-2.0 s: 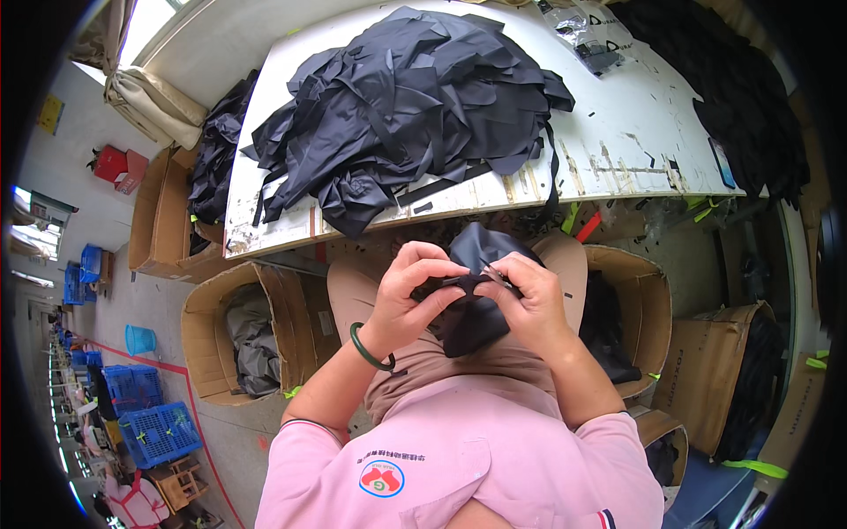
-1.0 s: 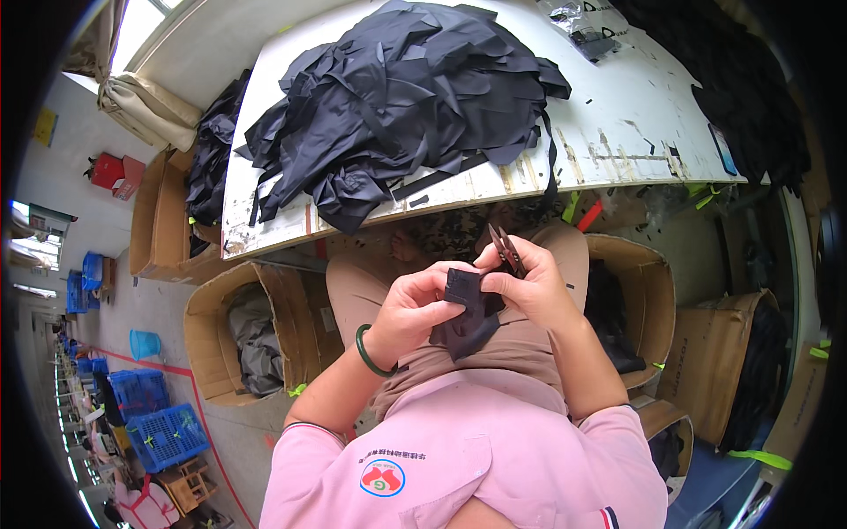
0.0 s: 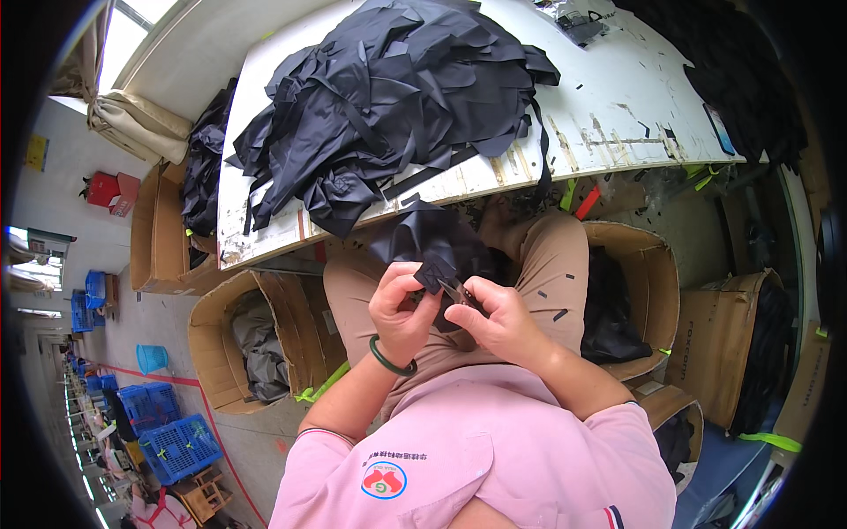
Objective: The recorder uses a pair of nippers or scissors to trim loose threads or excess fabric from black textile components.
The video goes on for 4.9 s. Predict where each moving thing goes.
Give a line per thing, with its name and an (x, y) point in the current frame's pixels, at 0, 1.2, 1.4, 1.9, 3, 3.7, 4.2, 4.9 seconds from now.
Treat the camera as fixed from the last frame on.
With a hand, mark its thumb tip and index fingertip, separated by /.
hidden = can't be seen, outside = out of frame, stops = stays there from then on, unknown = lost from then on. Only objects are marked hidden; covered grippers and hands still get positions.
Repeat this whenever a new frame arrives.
metal thread snips: (458, 295) (480, 296) (482, 305) (488, 305) (479, 344) (479, 303) (482, 303) (553, 279)
black fabric piece with strap: (434, 254) (458, 283) (463, 289) (463, 298) (463, 358) (462, 287) (461, 288) (486, 291)
left hand: (439, 291)/(433, 285) (443, 310)/(447, 300) (449, 321)/(454, 312) (452, 333)/(457, 326) (445, 361)/(450, 358) (458, 305)/(464, 295) (459, 309)/(466, 299) (468, 295)/(473, 274)
right hand: (447, 312)/(468, 318) (475, 311)/(498, 312) (475, 326)/(503, 315) (480, 327)/(511, 318) (479, 366)/(500, 342) (473, 328)/(501, 309) (474, 327)/(501, 313) (539, 285)/(549, 281)

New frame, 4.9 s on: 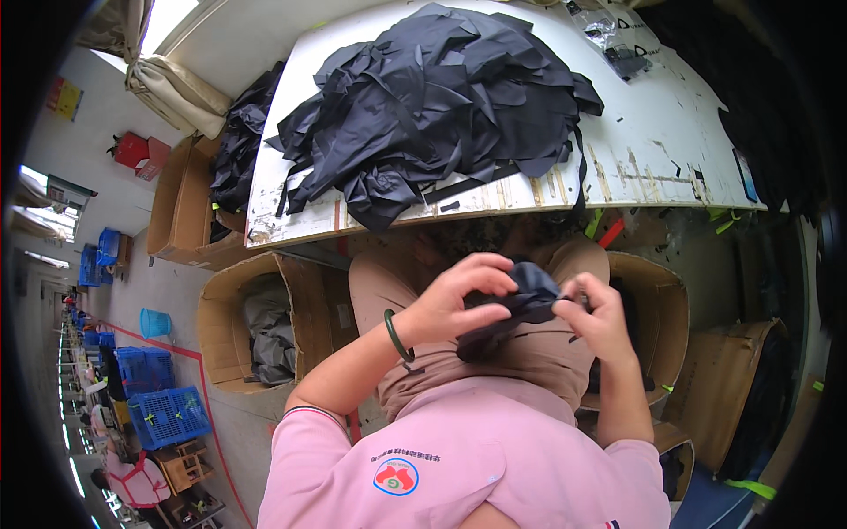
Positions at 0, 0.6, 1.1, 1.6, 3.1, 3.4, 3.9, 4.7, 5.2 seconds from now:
metal thread snips: (577, 300) (577, 270) (577, 246) (554, 249) (578, 232) (584, 235) (549, 300) (532, 287) (532, 271)
black fabric piece with strap: hidden hidden (401, 201) (495, 297) (506, 280) (504, 276) (491, 265) (488, 320) (490, 324)
left hand: (497, 305)/(504, 286) (364, 148)/(360, 147) (355, 170)/(368, 160) (478, 291)/(491, 278) (457, 258)/(469, 268) (474, 275)/(455, 221) (464, 276)/(464, 258) (476, 287)/(480, 276) (487, 315)/(494, 300)
right hand: (564, 304)/(573, 302) (686, 371)/(688, 376) (560, 244)/(561, 226) (526, 252)/(525, 241) (559, 226)/(561, 253) (560, 228)/(560, 247) (518, 279)/(535, 242) (503, 294)/(516, 289) (504, 293)/(516, 291)

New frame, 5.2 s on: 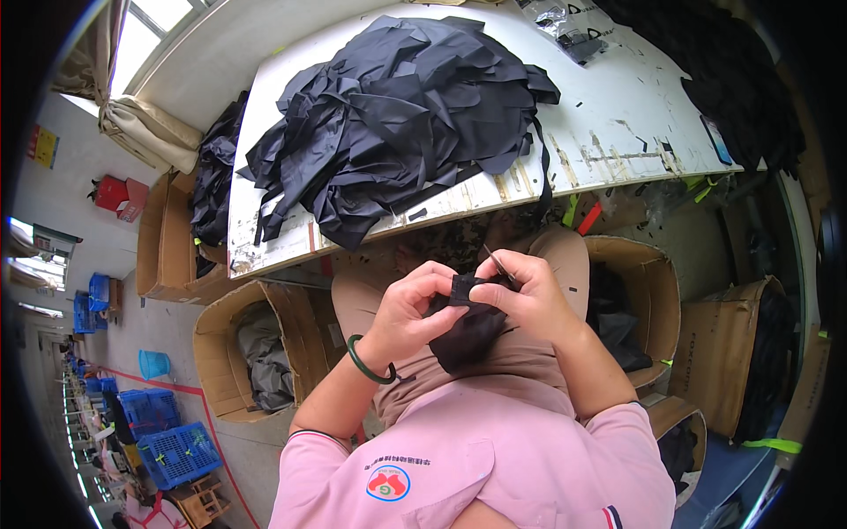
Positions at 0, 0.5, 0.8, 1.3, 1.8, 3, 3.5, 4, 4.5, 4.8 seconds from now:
metal thread snips: (500, 267) (499, 259) (488, 274) (461, 301) (461, 300) (482, 312) (490, 315) (491, 333) (488, 341) (488, 346)
black fabric piece with strap: (466, 324) (462, 302) (449, 283) (438, 256) (442, 257) (470, 316) (466, 324) (463, 353) stops
left hand: (462, 315)/(467, 300) (453, 296)/(449, 293) (436, 282)/(431, 278) (438, 289)/(431, 285) (447, 299)/(441, 294) (454, 330)/(457, 320) (452, 341)/(456, 334) (435, 359)/(447, 354) stops
right hand: (475, 293)/(487, 289) (469, 268)/(477, 249) (480, 289)/(487, 279) (451, 320)/(467, 323) (448, 319)/(469, 312) (478, 335)/(500, 320) (485, 340)/(508, 327) (494, 361)/(509, 341) (492, 366)/(507, 344) (493, 370)/(509, 348)

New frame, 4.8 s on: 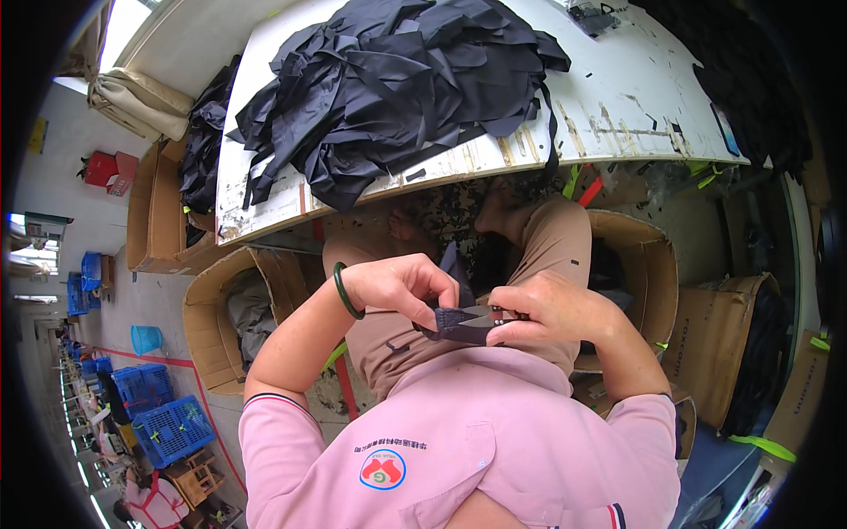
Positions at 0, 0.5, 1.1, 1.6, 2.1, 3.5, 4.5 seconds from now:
metal thread snips: (490, 316) (483, 319) (489, 297) (488, 277) (488, 281) (650, 265) (498, 227)
black fabric piece with strap: (461, 325) (461, 332) (463, 324) (474, 271) (472, 269) hidden hidden
left hand: (433, 332)/(443, 328) (441, 340)/(446, 336) (454, 324)/(460, 318) (465, 280)/(470, 272) (467, 283)/(470, 274) (302, 127)/(297, 127) (388, 194)/(396, 191)
right hand: (494, 342)/(511, 319) (486, 343)/(506, 321) (488, 325)/(508, 306) (484, 304)/(505, 284) (484, 303)/(505, 288) (643, 270)/(649, 265) (452, 262)/(445, 230)

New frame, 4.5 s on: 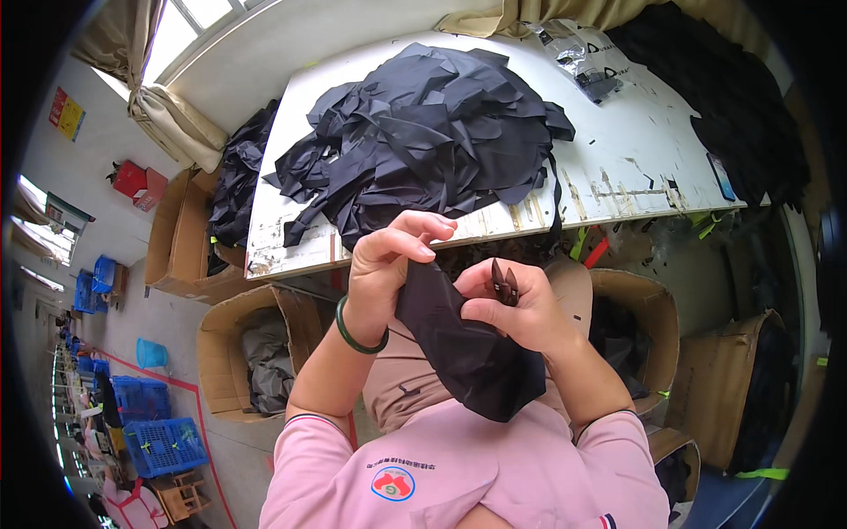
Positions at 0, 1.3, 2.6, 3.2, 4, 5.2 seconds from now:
metal thread snips: (503, 283) (509, 297) (510, 285) (476, 313) (479, 315) (494, 328)
black fabric piece with strap: (463, 344) (461, 303) (485, 336) (464, 285) (471, 288) (476, 326)
left hand: (419, 253)/(425, 251) (454, 297)/(453, 279) (474, 321)/(478, 311) (454, 306)/(451, 300) (462, 322)/(461, 313) (462, 339)/(466, 331)
right hand: (466, 310)/(461, 284) (479, 298)/(488, 273) (483, 308)/(486, 286) (466, 332)/(482, 339) (464, 332)/(481, 327) (488, 350)/(509, 336)

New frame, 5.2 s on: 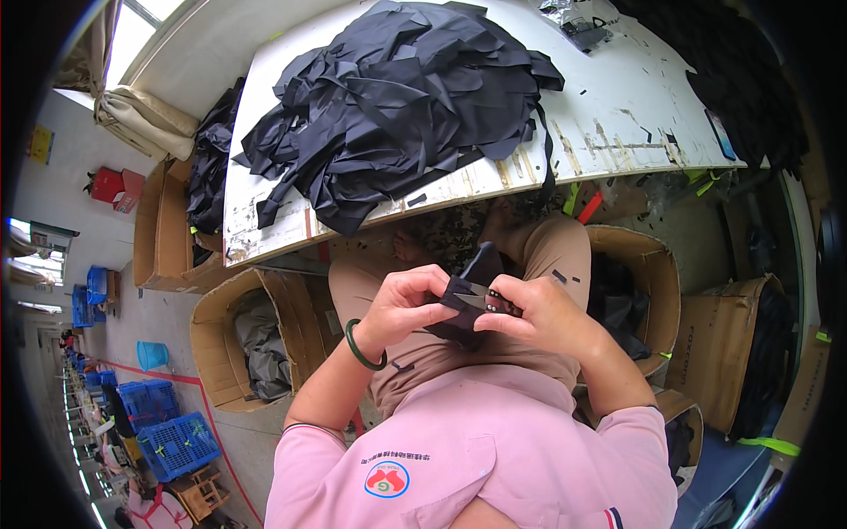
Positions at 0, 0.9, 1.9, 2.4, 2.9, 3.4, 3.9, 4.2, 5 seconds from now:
metal thread snips: (486, 300) (493, 326) (493, 305) (486, 292) (488, 288) (672, 271) (672, 361) (660, 283) (597, 243)
black fabric piece with strap: (466, 299) (465, 350) (451, 329) (471, 289) (466, 285) (595, 273) hidden hidden hidden
left hand: (451, 314)/(455, 306) (438, 342)/(442, 339) (454, 319)/(461, 314) (459, 296)/(465, 288) (459, 300)/(464, 290) (378, 196)/(372, 179) (315, 149)/(306, 147) (390, 134)/(378, 109) (347, 150)/(360, 138)
right hand: (481, 326)/(504, 308) (493, 354)/(508, 329) (486, 331)/(507, 311) (478, 320)/(502, 298) (481, 314)/(504, 293) (661, 274)/(668, 274) (669, 356)/(676, 357) (654, 275)/(651, 277) (573, 237)/(570, 231)

